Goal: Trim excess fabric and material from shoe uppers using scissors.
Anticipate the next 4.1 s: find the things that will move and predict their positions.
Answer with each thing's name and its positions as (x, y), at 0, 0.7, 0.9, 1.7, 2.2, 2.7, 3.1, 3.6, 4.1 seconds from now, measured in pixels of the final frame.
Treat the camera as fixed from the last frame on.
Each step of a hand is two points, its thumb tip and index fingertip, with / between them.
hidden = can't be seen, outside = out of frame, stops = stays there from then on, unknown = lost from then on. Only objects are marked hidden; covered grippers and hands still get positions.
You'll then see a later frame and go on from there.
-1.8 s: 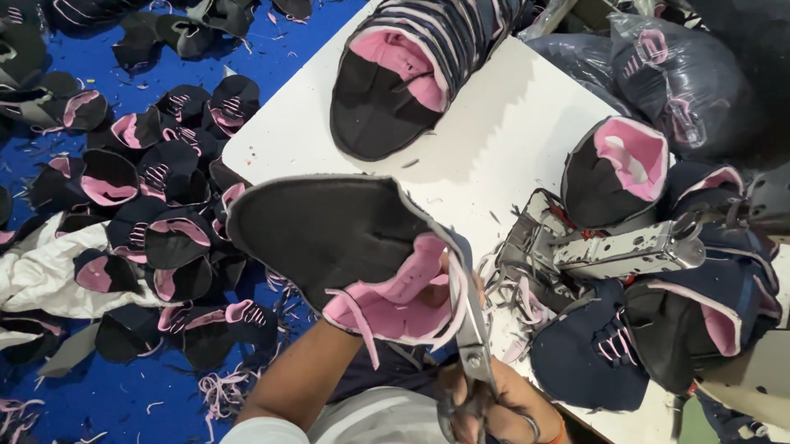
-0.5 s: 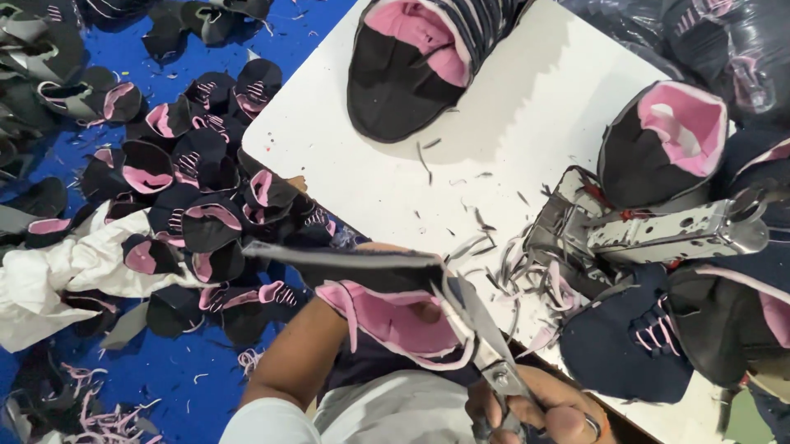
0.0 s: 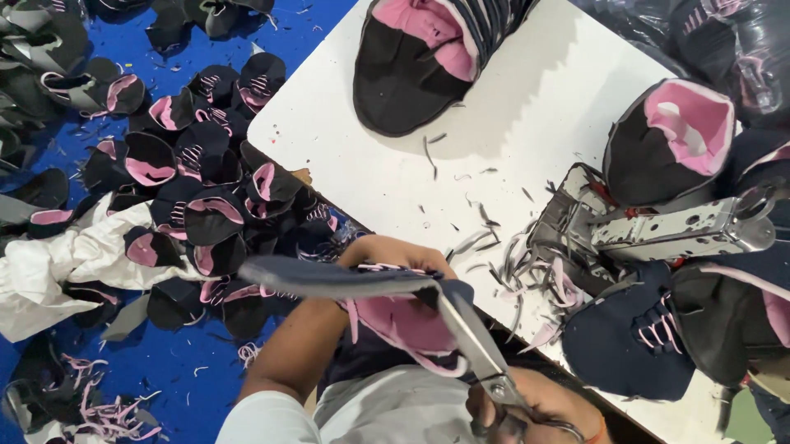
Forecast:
large metal scissors: (496, 382) (613, 288) (609, 282) (600, 280) (518, 325) (520, 330) (522, 330) (516, 332) (516, 329)
navy shoe upper with pink lining: (370, 296) (488, 270) (506, 270) (494, 274) (469, 220) (470, 219) (457, 234) (446, 240) (445, 240)
left hand: (396, 288)/(430, 307) (433, 190)/(423, 167) (450, 202)/(462, 195) (483, 285)/(498, 186) (465, 219)/(439, 130) (465, 218)/(432, 121) (455, 237)/(443, 133) (449, 250)/(442, 140) (449, 257)/(446, 144)
right hand: (506, 429)/(488, 418) (525, 322)/(549, 281) (518, 313)/(549, 275) (517, 316)/(549, 273) (532, 387)/(481, 311) (500, 365)/(488, 340) (523, 392)/(491, 333) (492, 374)/(490, 340) (485, 366)/(493, 333)

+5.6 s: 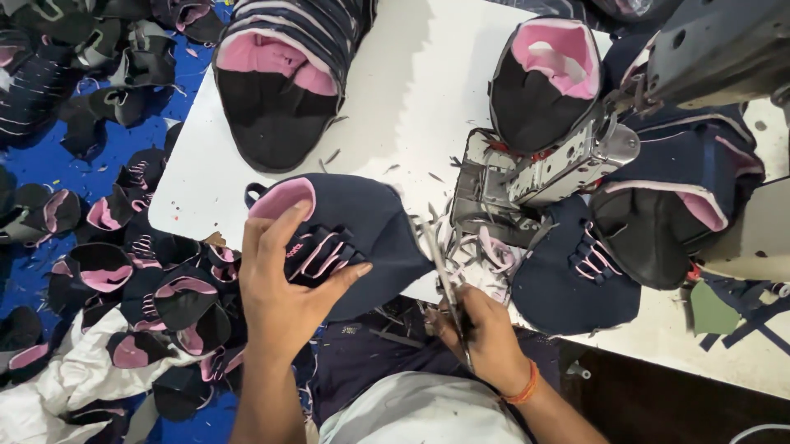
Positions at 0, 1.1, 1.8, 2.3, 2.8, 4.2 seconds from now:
large metal scissors: (449, 296) (470, 294) (489, 287) (476, 282) (487, 290) (489, 292)
navy shoe upper with pink lining: (343, 243) (371, 235) (405, 236) (385, 207) (403, 219) (384, 233)
left hand: (363, 266)/(306, 205) (358, 231)/(294, 200) (375, 245)/(352, 234) (360, 238)/(339, 217) (375, 250)/(352, 226) (350, 249)/(327, 214)
right hand: (434, 316)/(449, 308) (457, 345)/(447, 312) (458, 320)/(464, 303) (459, 338)/(446, 300) (461, 331)/(463, 316) (467, 332)/(465, 307)

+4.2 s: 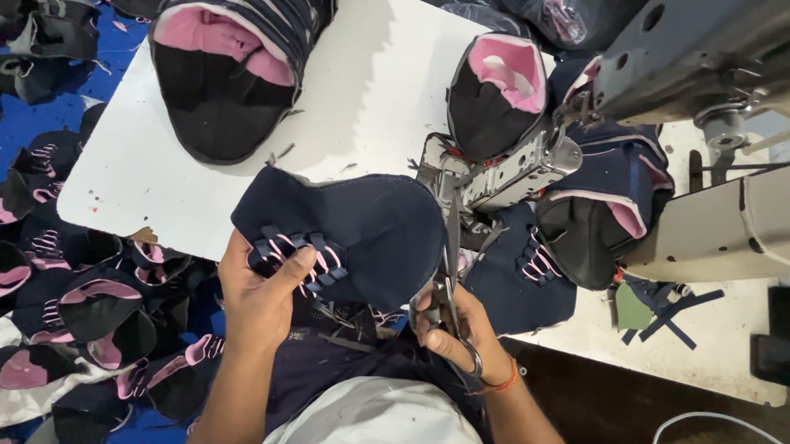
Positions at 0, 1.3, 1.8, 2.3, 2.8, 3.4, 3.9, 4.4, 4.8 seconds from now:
large metal scissors: (446, 294) (420, 290) (421, 289) (447, 240) (497, 234) (388, 396) (385, 351) (414, 339) (402, 339)
navy shoe upper with pink lining: (343, 237) (338, 219) (330, 217) (320, 338) (362, 282) (280, 272) (303, 279) (362, 323) outside
left hand: (308, 253)/(282, 217) (329, 276)/(289, 258) (326, 277)/(285, 262) (273, 288)/(302, 302) (374, 286)/(369, 248) (219, 254)/(303, 171) (274, 247)/(334, 201) (324, 254)/(349, 245) (63, 323)/(40, 317)
right hand: (426, 334)/(423, 310) (380, 324)/(398, 312) (384, 319)/(399, 311) (408, 296)/(409, 254) (424, 264)/(453, 231) (441, 436)/(374, 420) (390, 414)/(375, 376) (433, 391)/(411, 372) (405, 390)/(390, 356)

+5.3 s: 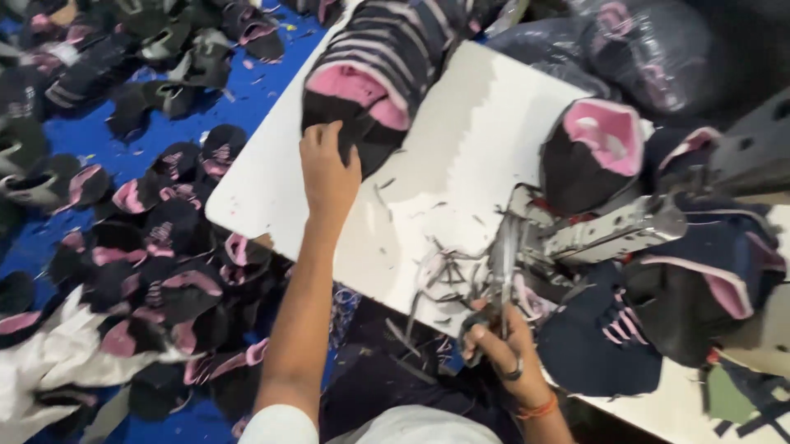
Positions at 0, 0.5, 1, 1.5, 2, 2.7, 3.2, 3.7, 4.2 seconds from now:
large metal scissors: (497, 300) (504, 290) (501, 290) (504, 260) (381, 259) (609, 294) (614, 319) (627, 297) (540, 285)
navy shoe upper with pink lining: (354, 117) (354, 117) (369, 128) (340, 193) (358, 196) (446, 300) (499, 345) (497, 320) (408, 305)
stack of nested navy shoe uppers: (377, 64) (377, 64) (396, 74) (382, 143) (383, 136) (362, 170) (344, 158) (352, 129) (352, 129)
left hand: (353, 149)/(340, 123) (431, 218)/(434, 206) (355, 162)/(329, 156) (326, 217)/(298, 187) (346, 243)/(332, 216) (397, 198)/(378, 170) (415, 159)/(380, 136) (408, 217)/(400, 187) (434, 256)/(446, 244)
right hand: (478, 327)/(476, 306) (480, 322)/(476, 303) (475, 320)/(475, 299) (459, 282)/(484, 251) (398, 265)/(396, 238) (517, 317)/(554, 293) (540, 347)/(569, 321) (543, 317)/(576, 296) (498, 349)/(506, 299)

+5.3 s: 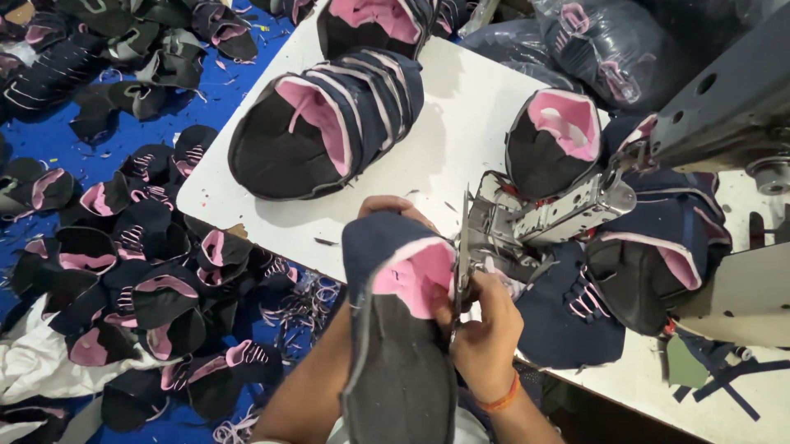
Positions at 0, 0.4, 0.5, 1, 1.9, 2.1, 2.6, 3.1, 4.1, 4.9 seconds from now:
large metal scissors: (460, 284) (499, 266) (497, 272) (424, 352) (413, 347) (416, 366) (425, 355) (430, 356) (428, 368) (430, 394)
navy shoe upper with pink lining: (397, 327) (319, 275) (304, 258) (284, 263) (277, 277) (279, 275) (287, 284) (288, 292) (297, 299) (263, 285)
left hand: (414, 232)/(410, 207) (381, 192)/(405, 168) (358, 176)/(383, 153) (335, 162)/(339, 135) (341, 189)/(362, 166) (349, 195)/(371, 171) (364, 203)/(394, 192) (372, 220)/(404, 208) (387, 246)/(420, 249) (349, 233)/(383, 202)
right hand: (437, 297)/(461, 285) (444, 294)/(463, 269) (448, 317)/(463, 284) (485, 387)/(409, 390) (422, 406)/(409, 381) (444, 421)/(401, 391) (444, 417)/(415, 379) (457, 414)/(415, 379) (447, 435)/(425, 397) (488, 425)/(411, 426)

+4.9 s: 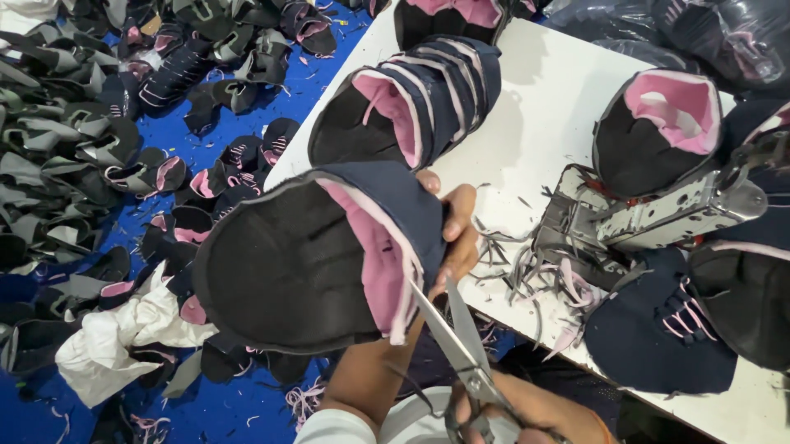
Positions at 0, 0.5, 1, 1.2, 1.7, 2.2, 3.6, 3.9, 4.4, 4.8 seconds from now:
large metal scissors: (476, 382) (472, 364) (464, 363) (471, 356) (465, 353) (474, 360) (517, 369) (521, 366) (520, 373) (521, 367)
navy shoe upper with pink lining: (321, 259) (328, 286) (345, 264) (341, 269) (343, 272) (342, 282) (395, 247) (395, 252) (388, 249) (402, 222)
left hand: (402, 215)/(437, 186) (400, 246)/(447, 220) (408, 228)/(460, 215) (424, 246)/(472, 232) (443, 239)/(479, 252) (427, 236)/(478, 256) (475, 240)/(494, 237) (489, 251)/(504, 260) (493, 261)/(504, 282) (469, 250)/(499, 264)
right hand: (534, 422)/(457, 411) (536, 411)/(450, 384) (496, 420)/(450, 389) (524, 409)/(448, 380) (496, 422)/(455, 381) (501, 424)/(466, 387) (509, 419)/(501, 403) (508, 415)/(507, 394) (505, 419)/(503, 400) (502, 417)/(506, 400)

